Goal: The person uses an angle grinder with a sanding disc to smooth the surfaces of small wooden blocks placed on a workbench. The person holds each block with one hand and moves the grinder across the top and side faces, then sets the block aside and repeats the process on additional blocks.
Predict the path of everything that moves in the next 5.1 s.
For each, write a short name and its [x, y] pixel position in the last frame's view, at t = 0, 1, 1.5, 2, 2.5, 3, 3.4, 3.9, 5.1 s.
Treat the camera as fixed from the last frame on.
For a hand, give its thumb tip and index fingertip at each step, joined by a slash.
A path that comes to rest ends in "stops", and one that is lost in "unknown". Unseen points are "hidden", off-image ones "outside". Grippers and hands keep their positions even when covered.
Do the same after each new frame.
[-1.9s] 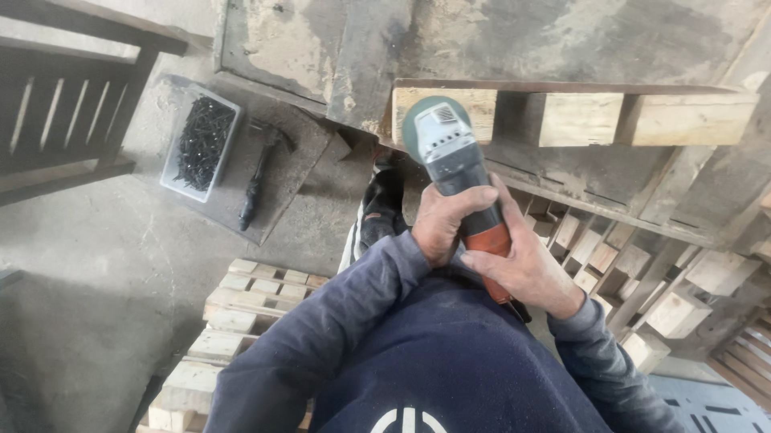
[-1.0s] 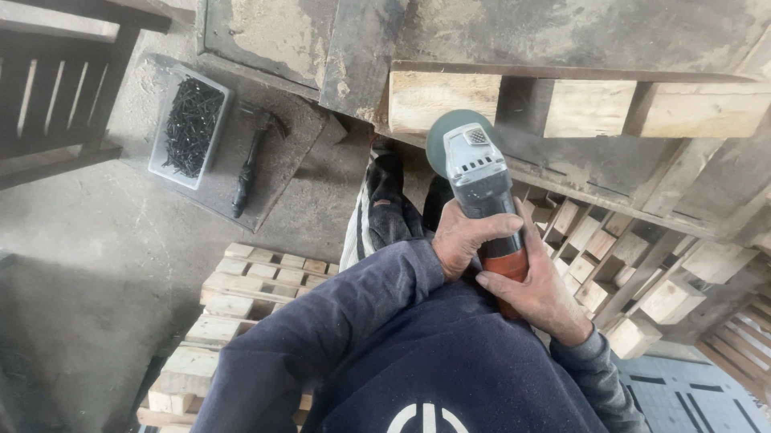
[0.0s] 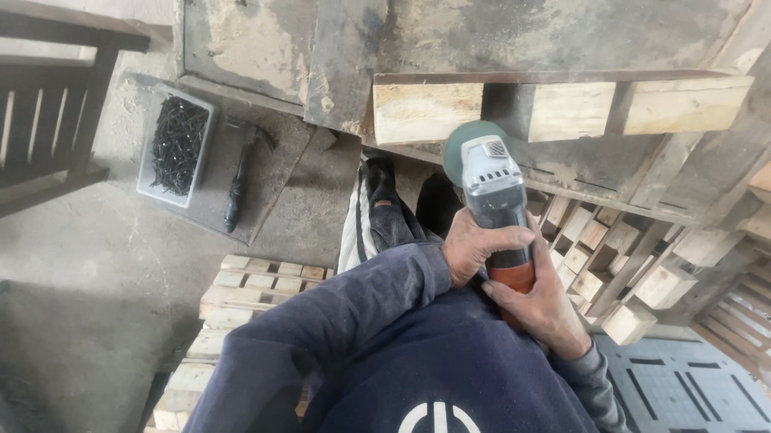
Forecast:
angle grinder with sanding disc: [499, 214] [416, 178] [416, 188] [433, 204] [449, 161] [428, 196] [474, 191] [455, 169] [496, 188]
left hand: [526, 234]/[523, 213] [443, 186]/[444, 175] [448, 196]/[444, 183] [465, 215]/[460, 198] [479, 164]/[476, 152] [458, 201]/[453, 184] [510, 204]/[502, 191] [491, 182]/[482, 170] [528, 208]/[517, 189]
right hand: [488, 286]/[530, 214] [431, 258]/[443, 176] [440, 267]/[450, 183] [462, 281]/[466, 194] [469, 237]/[481, 153] [457, 267]/[454, 182] [484, 266]/[499, 189] [461, 234]/[477, 175] [494, 252]/[511, 189]

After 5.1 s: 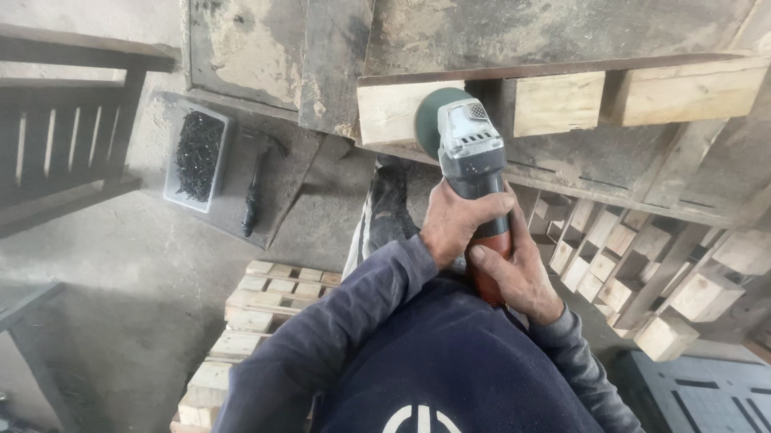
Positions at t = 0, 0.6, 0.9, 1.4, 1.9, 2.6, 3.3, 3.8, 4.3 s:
angle grinder with sanding disc: [477, 185] [423, 187] [405, 189] [405, 205] [460, 189] [386, 211] [458, 223] [643, 217] [694, 171]
left hand: [506, 203]/[499, 186] [454, 201]/[449, 189] [434, 201]/[430, 188] [437, 221]/[436, 210] [489, 208]/[482, 194] [418, 223]/[414, 208] [497, 239]/[491, 226] [695, 250]/[674, 227] [742, 189]/[712, 172]
right hand: [475, 250]/[498, 186] [432, 253]/[451, 182] [418, 255]/[434, 181] [428, 278]/[438, 197] [461, 257]/[483, 188] [416, 280]/[421, 200] [486, 294]/[490, 212] [624, 290]/[650, 216] [669, 236]/[715, 177]

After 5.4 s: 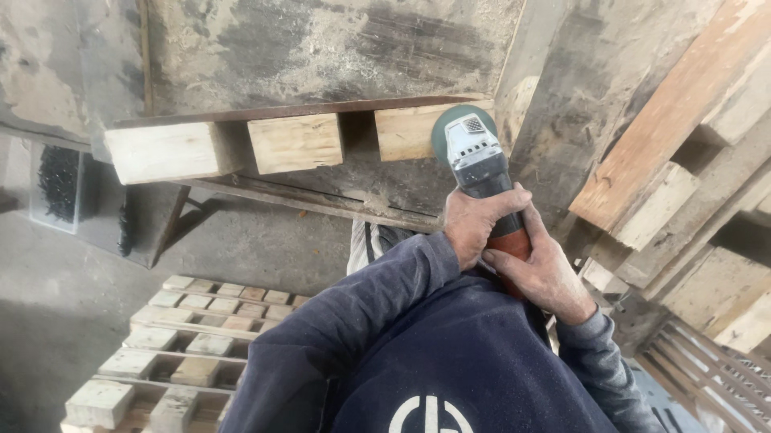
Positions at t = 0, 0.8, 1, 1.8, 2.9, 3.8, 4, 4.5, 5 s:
angle grinder with sanding disc: [485, 185] [438, 168] [477, 164] [534, 178] [469, 194] [430, 215] [439, 218] [489, 226] [428, 204]
left hand: [522, 194]/[517, 190] [475, 167]/[469, 165] [515, 166]/[509, 163] [576, 180]/[562, 175] [497, 203]/[492, 190] [455, 223]/[455, 207] [463, 231]/[463, 215] [510, 235]/[509, 214] [452, 218]/[456, 203]
right hand: [486, 252]/[523, 186] [466, 238]/[477, 158] [502, 233]/[518, 163] [539, 244]/[560, 180] [482, 259]/[503, 185] [449, 281]/[462, 203] [445, 284]/[470, 209] [481, 282]/[520, 217] [440, 271]/[468, 196]

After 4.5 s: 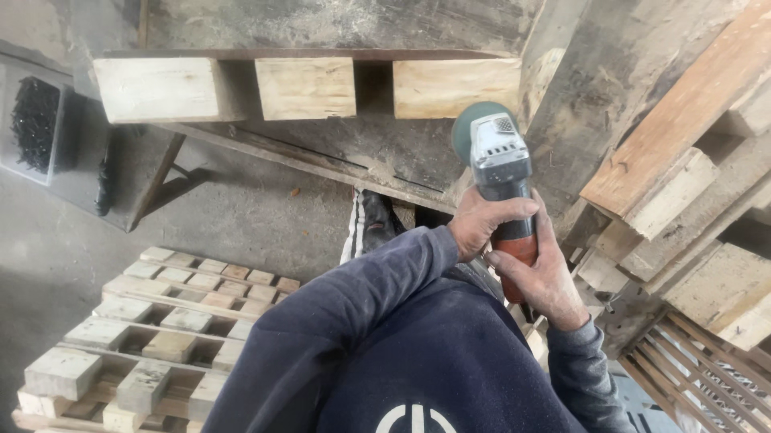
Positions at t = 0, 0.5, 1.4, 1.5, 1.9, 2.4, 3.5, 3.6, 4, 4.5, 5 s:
angle grinder with sanding disc: [505, 197] [445, 166] [448, 187] [449, 166] [436, 159] [446, 181] [520, 191] [528, 177] [541, 165] [530, 154] [535, 165]
left hand: [529, 205]/[526, 187] [471, 180]/[473, 168] [474, 184]/[472, 175] [477, 179]/[476, 171] [463, 176]/[461, 167] [473, 180]/[474, 174] [550, 200]/[546, 192] [554, 196]/[548, 188] [567, 184]/[563, 179] [560, 167]/[555, 163] [569, 175]/[564, 167]
right hand: [492, 255]/[537, 192] [452, 239]/[488, 162] [451, 249]/[472, 175] [456, 238]/[484, 169] [446, 235]/[476, 165] [453, 247]/[476, 169] [505, 253]/[545, 196] [517, 244]/[554, 188] [532, 233]/[566, 181] [527, 224]/[565, 162] [527, 231]/[572, 166]

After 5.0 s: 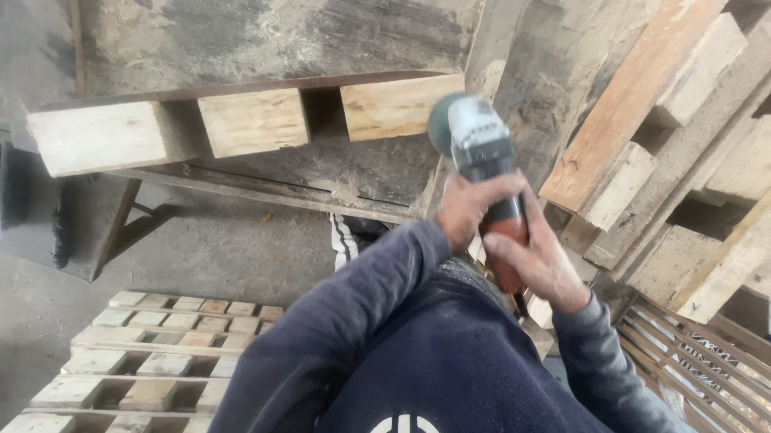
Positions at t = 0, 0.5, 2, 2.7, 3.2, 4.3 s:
angle grinder with sanding disc: [488, 176] [476, 188] [447, 195] [435, 205] [475, 196] [402, 193]
left hand: [518, 184]/[515, 175] [506, 188]/[499, 174] [472, 209]/[467, 197] [459, 219]/[455, 208] [503, 212]/[493, 195] [426, 201]/[425, 188]
right hand: [488, 240]/[523, 173] [476, 245]/[504, 174] [445, 259]/[479, 186] [442, 271]/[466, 200] [472, 260]/[503, 197] [422, 266]/[439, 182]

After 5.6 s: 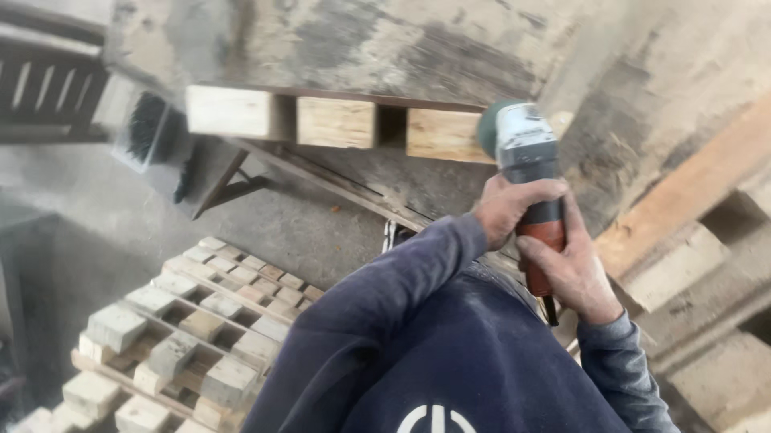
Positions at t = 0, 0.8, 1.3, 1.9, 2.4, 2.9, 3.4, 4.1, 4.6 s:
angle grinder with sanding disc: [530, 178] [479, 128] [504, 150] [535, 216] [546, 211] [522, 218] [463, 175] [465, 143] [494, 126]
wooden plank with three blocks: [337, 119] [337, 119] [343, 121] outside [312, 46] [375, 37] [408, 57] [407, 49] [407, 49]
left hand: [556, 192]/[556, 184] [452, 167]/[469, 149] [351, 127]/[361, 87] outside [341, 99]/[348, 13] [383, 78]/[373, 8] [415, 17]/[407, 26] [418, 0]/[420, 18] outside/[421, 18]
right hand: [526, 244]/[562, 191] [468, 142]/[490, 117] [483, 166]/[498, 142] [511, 225]/[525, 202] [518, 224]/[539, 200] [493, 219]/[520, 207] [435, 188]/[477, 163] [442, 161]/[487, 135] [472, 148]/[519, 119]

